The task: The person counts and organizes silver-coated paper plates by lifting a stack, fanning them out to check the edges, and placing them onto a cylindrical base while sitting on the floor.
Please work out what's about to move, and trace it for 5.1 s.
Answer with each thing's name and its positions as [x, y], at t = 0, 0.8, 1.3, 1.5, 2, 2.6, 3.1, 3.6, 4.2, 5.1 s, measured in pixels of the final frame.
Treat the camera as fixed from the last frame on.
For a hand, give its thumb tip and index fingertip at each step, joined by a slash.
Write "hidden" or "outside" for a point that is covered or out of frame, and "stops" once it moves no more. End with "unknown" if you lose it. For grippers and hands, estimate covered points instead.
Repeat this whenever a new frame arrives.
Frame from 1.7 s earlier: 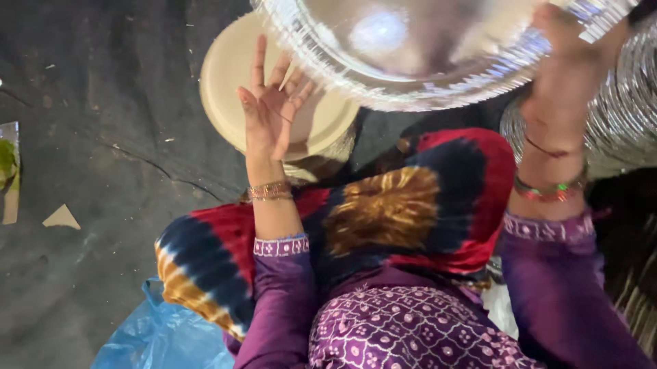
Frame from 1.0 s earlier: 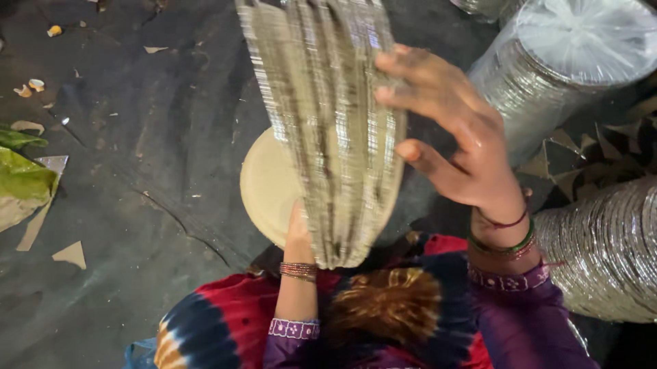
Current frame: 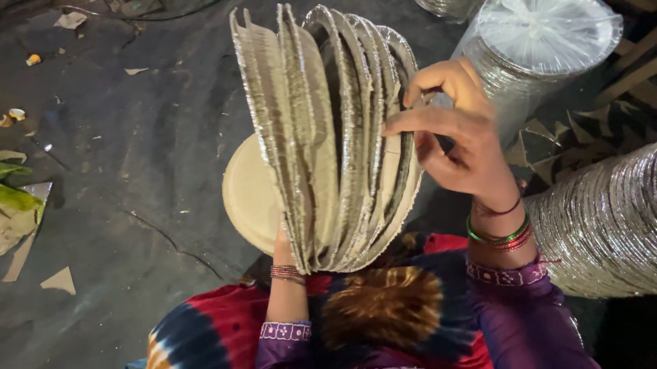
bunch of silver-coated paper plates: [328, 138] [337, 141] [338, 144] [352, 148] [354, 149] [349, 150] [353, 152] [363, 161] [268, 151] [307, 166]
left hand: [303, 191]/[320, 187] [301, 191]/[320, 186] [302, 190]/[322, 188] [304, 189]/[327, 188] [300, 187]/[322, 184] [295, 185]/[312, 186] [296, 184]/[311, 185] [285, 187]/[302, 185] [200, 208]/[170, 188] [247, 175]/[228, 171]
right hand: [420, 139]/[393, 126] [433, 182]/[410, 164] [445, 194]/[415, 161] [442, 202]/[402, 167] [440, 188]/[415, 156] [409, 202]/[398, 178] [421, 195]/[394, 155] [441, 202]/[390, 153] [459, 131]/[447, 119] [349, 150]/[374, 145]

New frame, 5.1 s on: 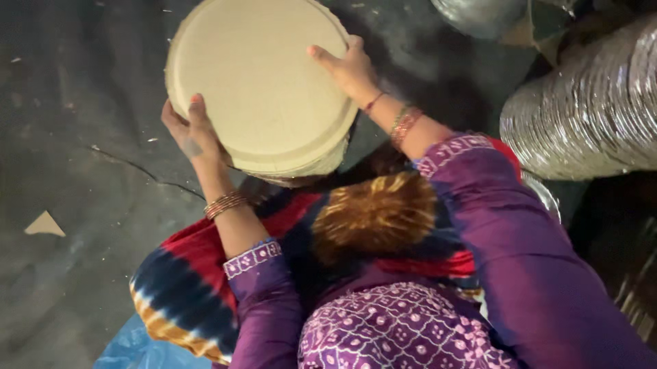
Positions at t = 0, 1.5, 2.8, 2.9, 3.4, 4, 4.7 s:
bunch of silver-coated paper plates: [262, 82] [241, 101] stops
bunch of silver-coated paper plates: hidden [540, 132] [221, 25] [222, 30] [262, 25] [284, 14] [307, 19]
left hand: [194, 101]/[175, 98] [271, 110]/[242, 73] [235, 105]/[248, 105] [237, 105]/[252, 101] [243, 108]/[251, 101] [248, 105]/[263, 101] [258, 111]/[270, 108]
right hand: [311, 56]/[345, 46] [529, 216]/[523, 214] [274, 89]/[267, 51] [273, 95]/[267, 49] [291, 99]/[288, 134] [350, 110]/[354, 102] [360, 158]/[369, 99]

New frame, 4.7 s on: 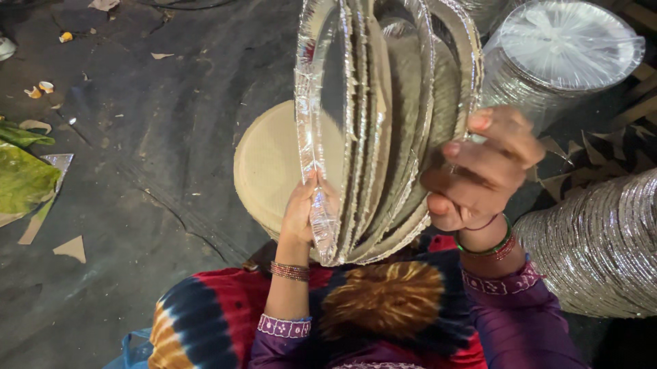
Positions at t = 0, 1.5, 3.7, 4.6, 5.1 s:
bunch of silver-coated paper plates: [380, 121] [404, 129] [537, 211] [404, 109] [416, 113]
left hand: [311, 173]/[321, 173] [316, 174]/[326, 173] [404, 226]/[413, 207] [335, 195]/[340, 159] [335, 192]/[348, 175]
right hand: [424, 214]/[427, 180] [475, 265]/[440, 207] outside [490, 155]/[486, 94] [524, 171]/[510, 125]

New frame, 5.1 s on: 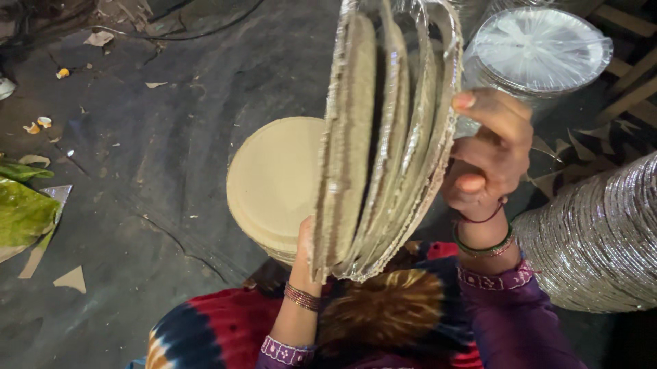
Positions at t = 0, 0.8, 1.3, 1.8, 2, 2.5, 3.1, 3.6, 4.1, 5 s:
bunch of silver-coated paper plates: [385, 133] [403, 144] [385, 150] [389, 141] [404, 140] [406, 129] [365, 131] [377, 133] [365, 140] [476, 229]
left hand: [323, 212]/[334, 194] [330, 224]/[334, 187] [330, 219]/[332, 176] [327, 219]/[330, 186] [339, 223]/[349, 191] [332, 209]/[345, 201] [297, 209]/[296, 185] [307, 209]/[309, 193] [291, 202]/[300, 194] [417, 205]/[421, 209]
right hand: [467, 183]/[457, 142] [510, 198]/[481, 158] [441, 188]/[450, 168] [430, 213]/[423, 172] [464, 219]/[453, 167] [501, 185]/[455, 130] [449, 148]/[444, 151] [480, 139]/[443, 117] [458, 158]/[431, 143] [391, 217]/[393, 220]

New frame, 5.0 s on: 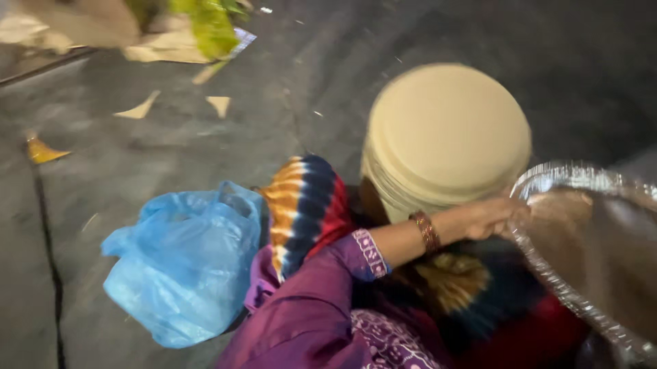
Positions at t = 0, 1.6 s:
bunch of silver-coated paper plates: [606, 261] [526, 72]
left hand: [531, 209]/[531, 215] [470, 62]/[443, 30]

